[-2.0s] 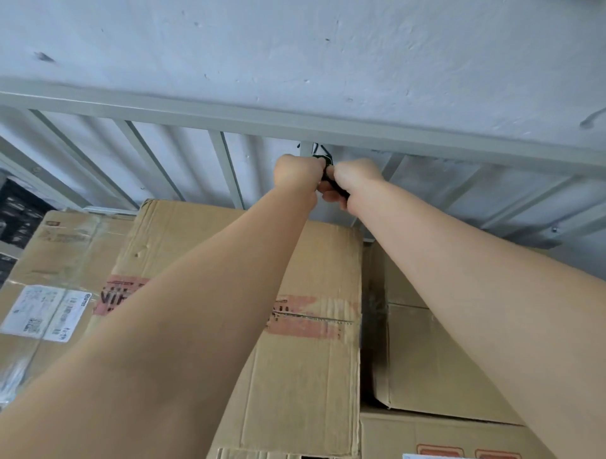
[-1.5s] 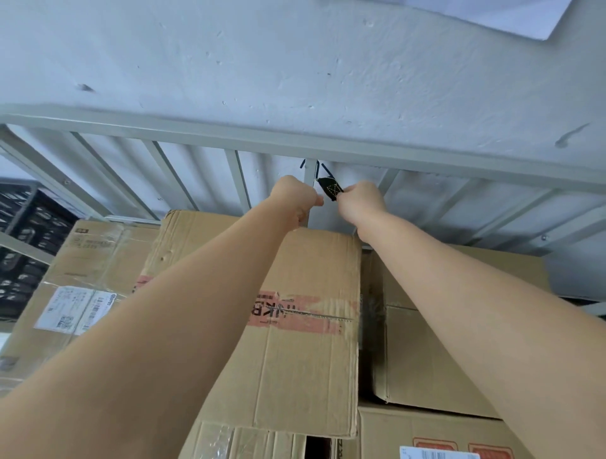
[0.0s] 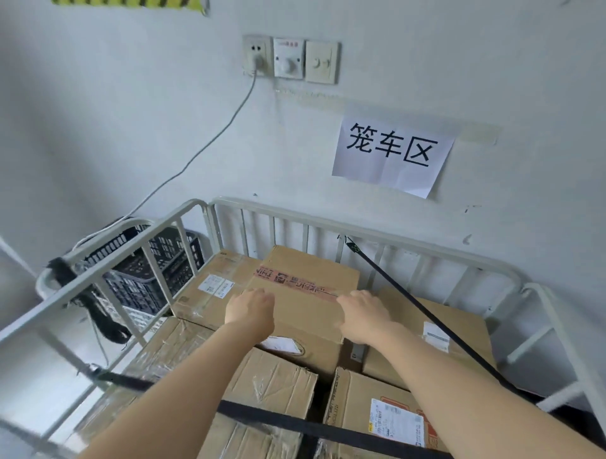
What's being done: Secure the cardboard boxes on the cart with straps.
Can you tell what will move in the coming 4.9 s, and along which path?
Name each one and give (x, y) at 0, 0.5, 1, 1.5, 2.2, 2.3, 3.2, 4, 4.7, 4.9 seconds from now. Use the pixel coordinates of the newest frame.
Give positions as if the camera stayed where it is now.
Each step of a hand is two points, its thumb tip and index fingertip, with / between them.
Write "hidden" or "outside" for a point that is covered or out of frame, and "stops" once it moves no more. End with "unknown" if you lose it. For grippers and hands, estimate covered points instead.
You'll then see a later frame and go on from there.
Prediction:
black elastic strap with hooks: (87, 301) (87, 301) (87, 301) (87, 301) (87, 283) (84, 285) (3, 195) (58, 250) (167, 329) (244, 345)
left hand: (265, 309)/(267, 302) (94, 331)/(101, 334) outside outside (28, 277)/(35, 275) (35, 272)/(42, 272) outside outside (142, 252)/(162, 259) (218, 284)/(228, 278)
right hand: (335, 320)/(340, 303) (202, 330)/(215, 304) (61, 319)/(83, 297) (29, 285)/(50, 274) (45, 270)/(68, 272) (43, 271)/(50, 272) outside outside (93, 301)/(107, 326) (210, 317)/(214, 326)

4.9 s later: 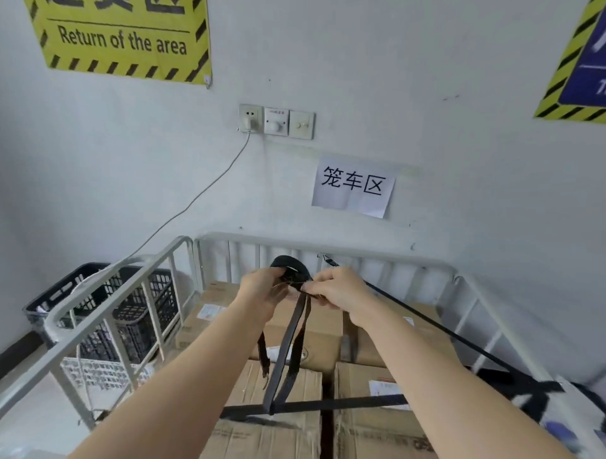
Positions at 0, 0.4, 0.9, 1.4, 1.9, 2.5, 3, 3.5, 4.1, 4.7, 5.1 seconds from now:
black elastic strap with hooks: (294, 326) (375, 319) (365, 290) (427, 307) (445, 317) (429, 329) (403, 325) (407, 323) (391, 308) (323, 307) (277, 283)
left hand: (286, 274)/(285, 273) (320, 259)/(326, 279) (387, 262)/(391, 265) (435, 287)/(438, 284) (431, 287)/(443, 279) (428, 304)/(428, 295) (404, 296)/(408, 291) (413, 302)/(410, 295) (374, 262)/(372, 258) (229, 215)/(230, 205) (140, 214)/(138, 212)
right hand: (298, 287)/(304, 291) (395, 264)/(397, 256) (413, 231)/(409, 226) (451, 248)/(449, 248) (458, 266)/(450, 273) (463, 299)/(459, 299) (467, 309)/(465, 314) (450, 300)/(449, 303) (408, 286)/(402, 286) (362, 274)/(355, 275) (319, 275)/(313, 275)

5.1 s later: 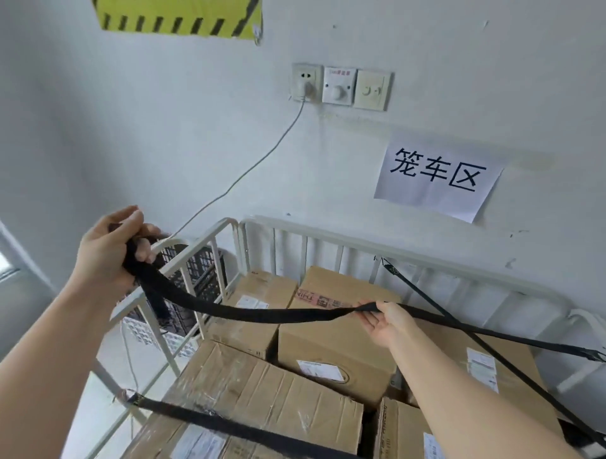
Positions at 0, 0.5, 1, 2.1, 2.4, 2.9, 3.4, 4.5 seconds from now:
black elastic strap with hooks: (312, 315) (226, 272) (182, 261) (136, 328) (105, 334) (106, 337) (136, 375) (130, 376)
left hand: (140, 213)/(137, 211) (48, 212)/(35, 204) outside (10, 299)/(39, 306) (14, 303)/(15, 307) (19, 323)/(22, 326) (46, 359)/(49, 362) (69, 348)/(46, 358)
right hand: (373, 301)/(364, 302) (290, 273)/(280, 278) (276, 261)/(264, 275) (176, 320)/(188, 332) (101, 336)/(127, 347) (117, 333)/(129, 335) (114, 343)/(120, 349) (120, 357)/(121, 353)

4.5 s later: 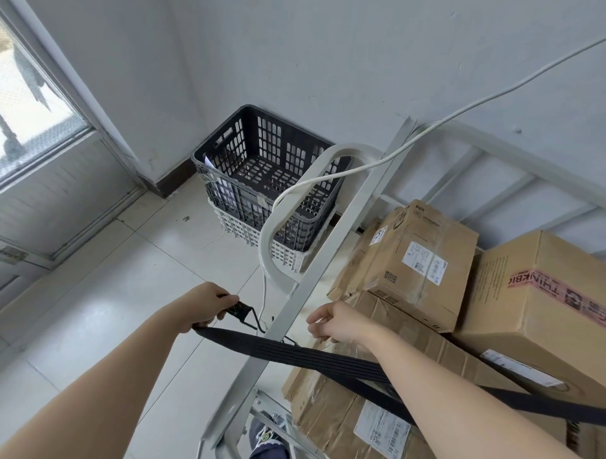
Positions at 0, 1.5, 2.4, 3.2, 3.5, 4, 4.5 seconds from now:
black elastic strap with hooks: (331, 363) (384, 342) (603, 389) (588, 386) outside outside outside
white power cord: (431, 129) (492, 99) (586, 98) (586, 98) hidden hidden hidden
left hand: (234, 298)/(217, 315) (311, 194)/(318, 193) outside (584, 244)/(588, 258) (578, 237)/(579, 250) (574, 239)/(579, 252) outside
right hand: (307, 327)/(307, 324) (425, 264)/(418, 267) outside outside (596, 228)/(601, 233) (585, 226)/(587, 231) outside

